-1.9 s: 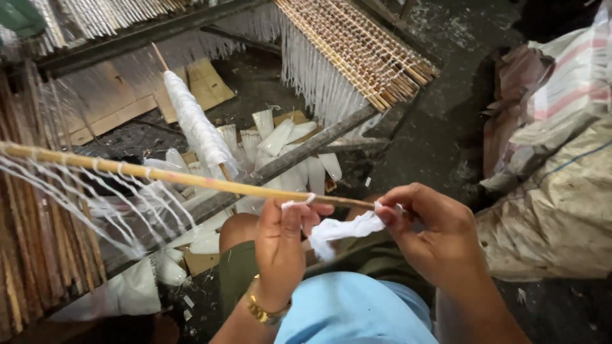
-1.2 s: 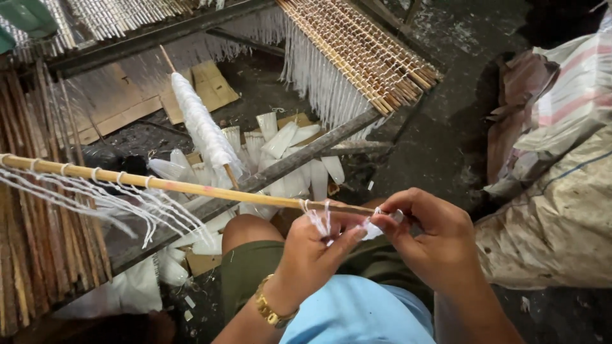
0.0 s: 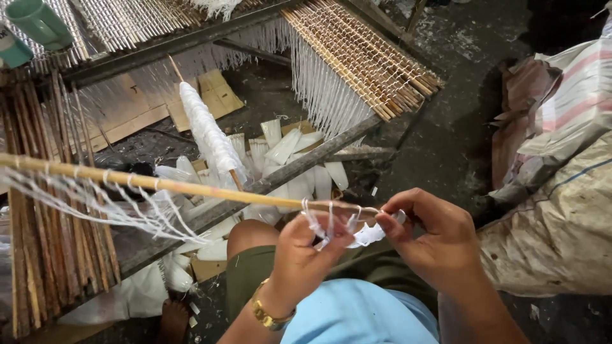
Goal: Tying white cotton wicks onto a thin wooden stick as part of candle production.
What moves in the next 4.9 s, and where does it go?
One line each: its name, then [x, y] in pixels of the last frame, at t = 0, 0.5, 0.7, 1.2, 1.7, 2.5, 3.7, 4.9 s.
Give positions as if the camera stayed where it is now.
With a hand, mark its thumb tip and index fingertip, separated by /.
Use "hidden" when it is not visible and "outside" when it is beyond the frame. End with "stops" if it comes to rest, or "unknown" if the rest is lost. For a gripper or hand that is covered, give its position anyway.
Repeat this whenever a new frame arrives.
light wooden stick strung with wicks: [167, 184] [168, 178] [170, 185] [163, 186] [159, 168] [270, 100] [181, 163] [177, 159]
bundle of white cotton wicks: [371, 233] [349, 236] [351, 234] [351, 241] [354, 237] [439, 208] [361, 227] [369, 221]
left hand: [354, 235]/[339, 235] [304, 226]/[308, 209] [296, 227]/[304, 222] [289, 218]/[280, 212] [229, 202]/[248, 204] [251, 233]/[264, 243] [324, 204]/[333, 194] [338, 213]/[358, 212]
right hand: [379, 216]/[385, 217] [379, 217]/[383, 216] [382, 216]/[390, 216] [385, 217]/[394, 216] [391, 207]/[397, 207] [493, 165]/[495, 162] [386, 208]/[386, 198] [384, 209]/[374, 198]

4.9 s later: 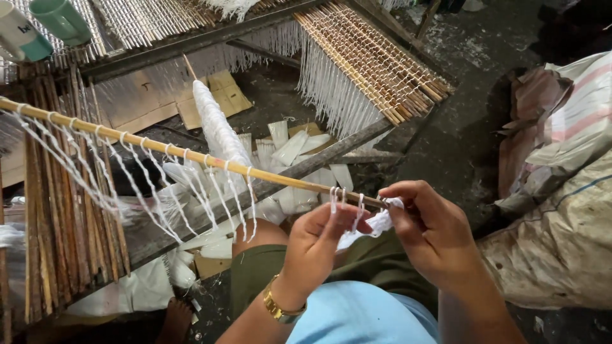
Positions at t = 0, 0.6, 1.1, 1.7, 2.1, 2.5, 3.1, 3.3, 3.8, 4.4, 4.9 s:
light wooden stick strung with wicks: [191, 155] [188, 162] [181, 166] [181, 142] [215, 84] [192, 143] [189, 152] [188, 149] [186, 155] [172, 189] [128, 230]
bundle of white cotton wicks: [378, 223] [364, 231] [369, 229] [369, 216] [398, 214] [387, 209] [384, 215] [371, 218] [382, 214] [365, 224] [380, 254]
left hand: [347, 213]/[367, 213] [337, 219]/[344, 212] [316, 208]/[316, 200] [278, 187]/[289, 193] [268, 221]/[277, 236] [380, 220]/[377, 202] [366, 219]/[375, 210] [337, 202]/[345, 205] [365, 213]/[375, 207] [305, 203]/[319, 200] [228, 222]/[245, 216]
right hand: [393, 211]/[383, 200] [397, 211]/[384, 199] [381, 212]/[378, 201] [394, 196]/[393, 192] [445, 154]/[444, 148] [420, 194]/[400, 185] [384, 215]/[382, 195] [388, 204]/[386, 193] [375, 216]/[375, 195] [423, 214]/[415, 203] [491, 242]/[477, 223]

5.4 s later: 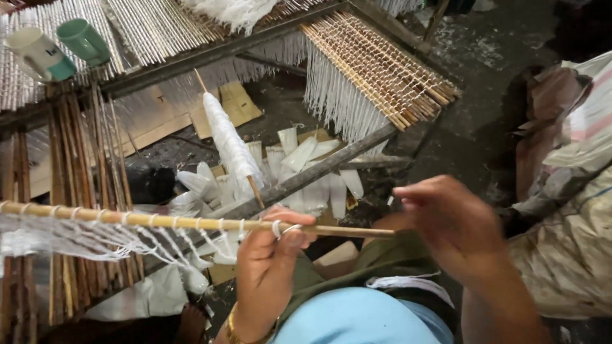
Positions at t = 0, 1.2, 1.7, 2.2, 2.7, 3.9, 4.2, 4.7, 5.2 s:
light wooden stick strung with wicks: [172, 222] [159, 194] [146, 184] [252, 69] outside [343, 69] hidden hidden hidden
left hand: [295, 229]/[312, 226] [321, 234]/[322, 228] [287, 218]/[307, 230] [301, 224]/[313, 237] [298, 245]/[304, 247] [295, 246]/[300, 247] [306, 250]/[309, 253] [366, 284]/[366, 280] [372, 284]/[366, 289]
right hand: [397, 225]/[390, 204] [374, 228]/[348, 214] [373, 223]/[349, 212] [448, 122]/[422, 113] outside [383, 122]/[382, 118] [388, 148]/[380, 146] [385, 226]/[391, 224] [387, 223]/[391, 223]

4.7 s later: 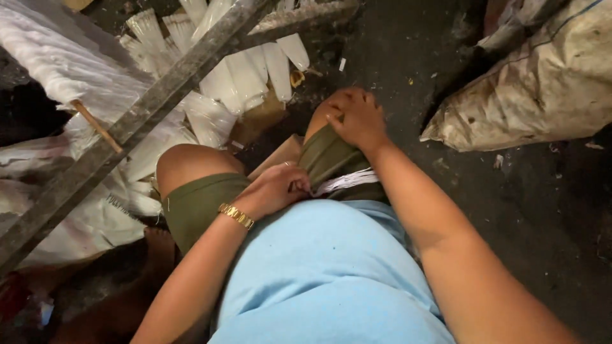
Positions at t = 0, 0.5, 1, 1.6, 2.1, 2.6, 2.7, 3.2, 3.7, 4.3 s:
bundle of white cotton wicks: [346, 181] [347, 178] [294, 185] outside outside outside [77, 283] [78, 267] [58, 286] [89, 276]
thin brown wooden stick: hidden hidden hidden hidden hidden hidden [165, 204] [326, 215] [307, 195] [307, 169]
left hand: [309, 194]/[309, 188] [317, 189]/[311, 193] [235, 192]/[230, 198] outside outside [40, 265]/[33, 266] [137, 251]/[118, 248] [81, 263]/[97, 245] [44, 281]/[19, 214] [39, 251]/[81, 198]
right hand: [327, 111]/[335, 105] [329, 107]/[335, 104] [326, 101]/[333, 101] [333, 110]/[343, 96] [331, 111]/[340, 99] [249, 153]/[233, 125] [206, 183]/[178, 150] [321, 227]/[307, 203] [283, 184]/[268, 173] [265, 173]/[262, 172]

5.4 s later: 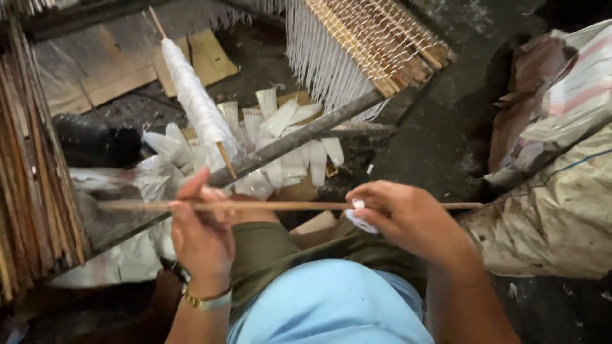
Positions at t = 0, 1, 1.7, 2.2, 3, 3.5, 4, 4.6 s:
bundle of white cotton wicks: [361, 217] [327, 218] [326, 215] [322, 211] [324, 209] [322, 209] [325, 201] [325, 208]
thin brown wooden stick: [292, 205] [255, 197] [258, 201] [264, 194] [272, 189] [270, 180] [270, 182] [253, 190]
left hand: [193, 202]/[221, 185] [315, 215]/[328, 213] [309, 215]/[324, 211] [317, 217]/[300, 222] [320, 218]/[323, 214] [315, 220]/[308, 203] [314, 217]/[324, 207] [316, 216]/[313, 207]
right hand: [355, 212]/[344, 204] [342, 209]/[334, 204] [342, 207]/[330, 200] [337, 207]/[328, 195] [332, 209]/[329, 193] [336, 205]/[327, 190] [328, 211]/[328, 187] [343, 200]/[327, 188]

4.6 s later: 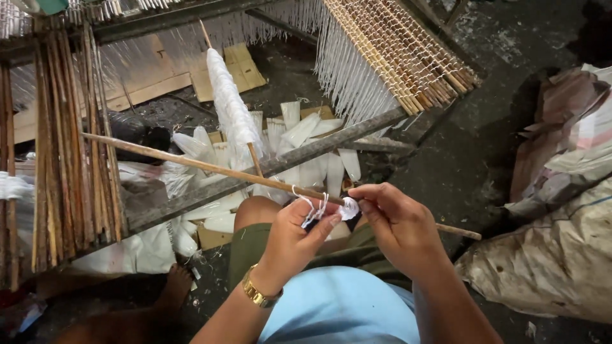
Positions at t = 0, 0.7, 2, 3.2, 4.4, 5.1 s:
bundle of white cotton wicks: [348, 209] [341, 206] [339, 213] [353, 207] [414, 191] [391, 221]
thin brown wooden stick: [282, 186] [284, 181] [332, 189] [357, 180] [400, 119] [358, 184]
left hand: [338, 216]/[336, 208] [327, 209]/[338, 207] [309, 203]/[308, 199] [209, 168]/[223, 172] [236, 194]/[256, 212] [338, 183]/[358, 175]
right hand: [366, 203]/[351, 191] [359, 207]/[350, 195] [367, 198]/[373, 178] [396, 191]/[392, 186] [485, 159]/[479, 154] [442, 204]/[432, 193]

